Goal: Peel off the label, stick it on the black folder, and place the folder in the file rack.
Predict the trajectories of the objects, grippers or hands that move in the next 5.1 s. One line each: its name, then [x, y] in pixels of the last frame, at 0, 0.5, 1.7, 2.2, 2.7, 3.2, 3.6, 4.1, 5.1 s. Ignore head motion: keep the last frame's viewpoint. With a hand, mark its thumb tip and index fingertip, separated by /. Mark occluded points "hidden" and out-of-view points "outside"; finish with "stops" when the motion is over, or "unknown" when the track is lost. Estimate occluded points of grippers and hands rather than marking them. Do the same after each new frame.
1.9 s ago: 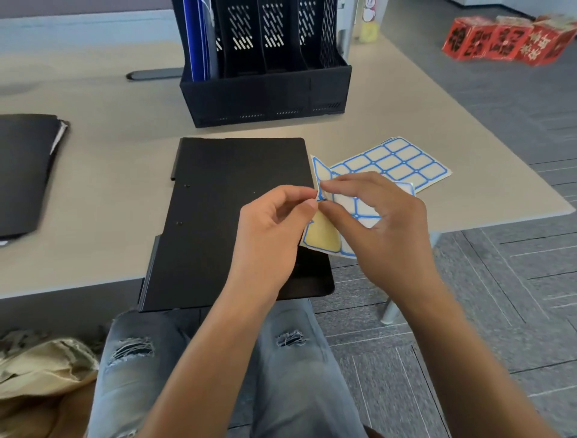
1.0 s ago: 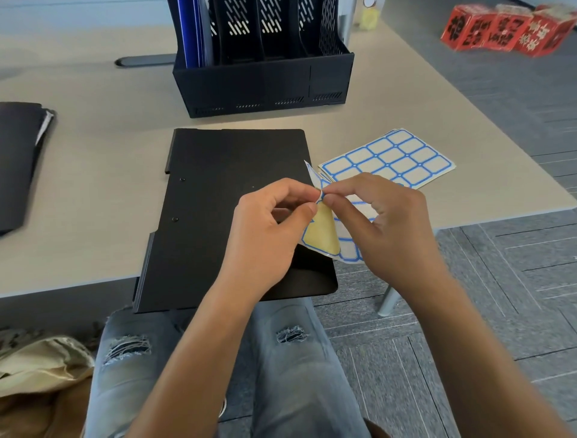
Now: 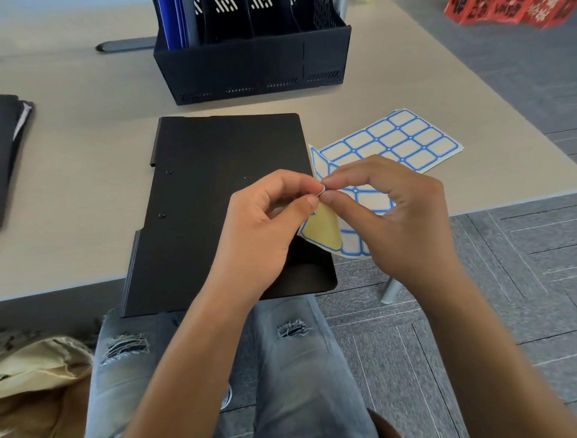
plain black folder: [229, 206] [229, 206] [229, 206] [229, 206] [229, 206] [243, 202] [244, 202] [244, 159] [183, 52]
label sheet with exposed yellow backing: [352, 215] [354, 227] [413, 186] [423, 188] stops
white label with blue border: [322, 188] [323, 191] [444, 135] [368, 132] [261, 141] [281, 152] [272, 165] [293, 66] outside
white label with blue border: [319, 163] [323, 169] [384, 139] [379, 141] [373, 144] [368, 147] [368, 147] hidden hidden
left hand: [311, 200]/[319, 193] [310, 202]/[320, 195] [349, 153]/[357, 165] [363, 132]/[382, 142] [237, 143]/[246, 135] [221, 141]/[177, 134] [168, 122]/[158, 145] [121, 78]/[83, 52] outside
right hand: [332, 193]/[330, 186] [331, 197]/[328, 192] [465, 140]/[456, 140] [378, 146]/[375, 144] [282, 139]/[284, 137] [291, 143]/[294, 152] [288, 160]/[289, 165] [315, 64]/[315, 70] outside

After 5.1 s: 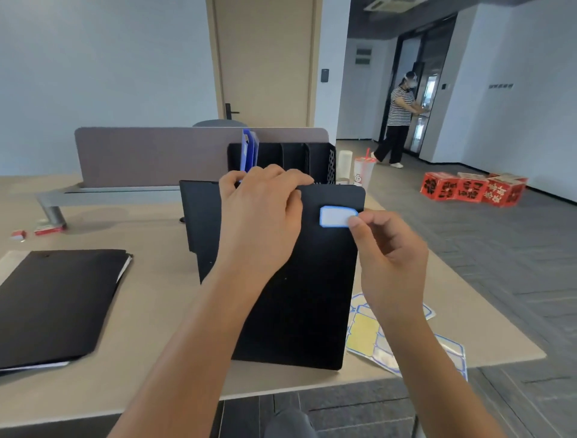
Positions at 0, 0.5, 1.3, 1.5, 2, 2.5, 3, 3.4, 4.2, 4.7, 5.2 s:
plain black folder: [275, 278] [289, 274] [289, 273] [288, 273] [286, 275] [285, 275] [285, 278] [283, 281] [312, 183] [319, 165] [259, 166]
white label with blue border: [338, 217] [355, 201] [356, 198] [357, 199] [357, 199] [356, 198] [356, 200] [359, 201] [379, 110] [366, 102] [287, 107]
left hand: [292, 187]/[309, 172] [338, 187]/[344, 168] [338, 189]/[342, 176] [338, 191]/[343, 177] [338, 190]/[343, 179] [338, 190]/[343, 178] [343, 187]/[340, 181] [340, 190]/[343, 181] [281, 177]/[262, 163] [268, 167]/[248, 146] [241, 172]/[234, 151]
right hand: [354, 220]/[352, 223] [373, 203]/[371, 207] [376, 200]/[373, 204] [377, 200]/[373, 204] [376, 199]/[373, 205] [374, 199]/[389, 207] [372, 195]/[369, 192] [364, 211]/[356, 200] [349, 203]/[347, 188] [341, 176]/[343, 167] [271, 179]/[278, 170]

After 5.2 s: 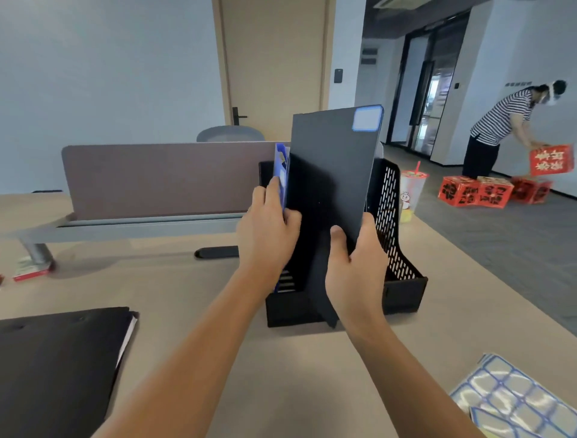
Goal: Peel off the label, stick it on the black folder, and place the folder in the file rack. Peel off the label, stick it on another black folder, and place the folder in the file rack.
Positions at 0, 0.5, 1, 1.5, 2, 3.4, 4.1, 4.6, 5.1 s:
plain black folder: [332, 212] [296, 201] [286, 203] [280, 218] [269, 218] [293, 238] stops
black folder with white spine strip: [47, 375] [47, 375] [47, 375] [47, 375] [47, 375] [25, 400] [38, 403] outside outside
white label with blue border: [367, 118] [314, 118] [292, 138] [282, 173] hidden hidden hidden hidden hidden
left hand: [288, 209]/[276, 180] [263, 216]/[250, 180] [271, 213]/[254, 174] [271, 214]/[255, 175] [261, 223]/[251, 186] outside outside outside outside
right hand: [339, 225]/[347, 209] [306, 212]/[307, 192] [287, 223]/[287, 202] [284, 251]/[285, 213] [267, 254]/[271, 217] outside/[138, 410] outside/[58, 426] outside outside

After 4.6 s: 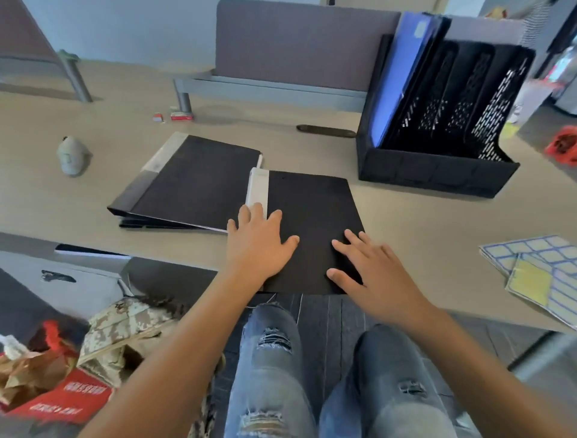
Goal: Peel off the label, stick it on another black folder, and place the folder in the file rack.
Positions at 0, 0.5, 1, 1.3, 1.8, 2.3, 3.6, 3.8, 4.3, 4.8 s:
black folder with white spine strip: [302, 230] [411, 264] [431, 270] stops
label sheet with exposed yellow backing: [554, 289] [554, 289] [566, 308] [568, 312] [571, 314] [571, 308] [551, 310] [547, 311] [551, 322] outside
white label with blue border: hidden [569, 272] [575, 270] outside outside outside outside outside outside outside
left hand: [297, 233]/[278, 210] [417, 271]/[391, 241] [534, 287]/[501, 265] [549, 277]/[515, 273] [558, 266]/[567, 266] [576, 277]/outside [551, 271]/[568, 270] [546, 271]/[569, 271] [556, 270]/[562, 272] outside
right hand: [331, 265]/[333, 238] [453, 309]/[451, 278] [558, 321]/[572, 296] outside/[572, 293] outside outside outside/[572, 271] [575, 272]/[571, 272] [573, 272]/[566, 272] outside

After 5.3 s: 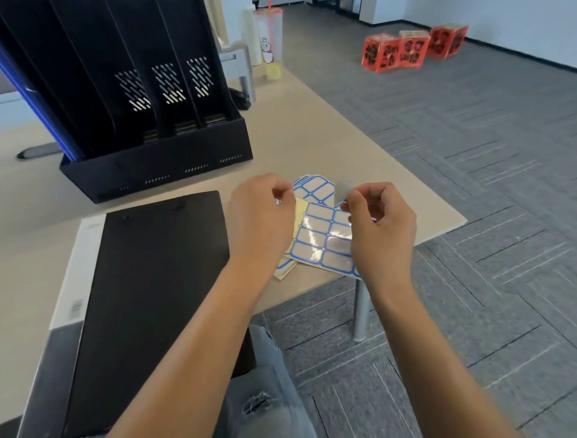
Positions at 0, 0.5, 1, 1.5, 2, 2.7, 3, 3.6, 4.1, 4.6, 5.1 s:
black folder with white spine strip: [144, 307] [144, 307] [144, 307] [144, 307] [173, 290] [159, 276] [113, 235] outside outside outside outside
label sheet with exposed yellow backing: [329, 239] [296, 246] stops
white label with blue border: [342, 193] [267, 200] [177, 241] [149, 245] [185, 225] [176, 200] [147, 137] [58, 77] [99, 66] [91, 36] [61, 9]
left hand: [286, 191]/[292, 189] [258, 204]/[272, 214] [159, 247]/[173, 248] [129, 249]/[131, 242] [89, 235]/[71, 237] [50, 228]/[10, 204] outside outside outside outside outside
right hand: [357, 196]/[351, 199] [277, 219]/[270, 213] [193, 235]/[194, 235] [165, 239]/[165, 244] [198, 216]/[196, 222] [188, 194]/[189, 199] [165, 137]/[166, 149] [95, 87]/[85, 92] [133, 62]/[125, 76] [132, 35]/[120, 45] [118, 12]/[104, 16]

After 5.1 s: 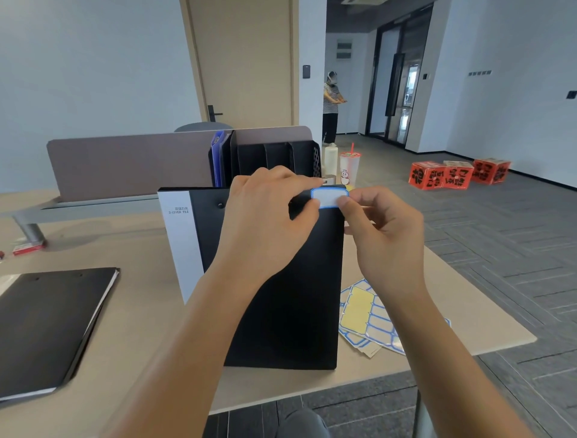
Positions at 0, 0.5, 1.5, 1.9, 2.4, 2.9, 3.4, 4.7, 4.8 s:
left hand: [314, 195]/[321, 174] [313, 194]/[319, 175] [311, 197]/[317, 177] [311, 199]/[318, 180] [313, 192]/[314, 182] [306, 192]/[313, 182] [312, 204]/[310, 180] [298, 186]/[310, 182] [295, 189]/[307, 178]
right hand: [345, 196]/[343, 199] [344, 198]/[340, 200] [342, 199]/[339, 201] [341, 199]/[350, 196] [340, 195]/[337, 194] [337, 190]/[336, 197] [340, 208]/[339, 203] [341, 211]/[334, 208] [327, 242]/[325, 230]

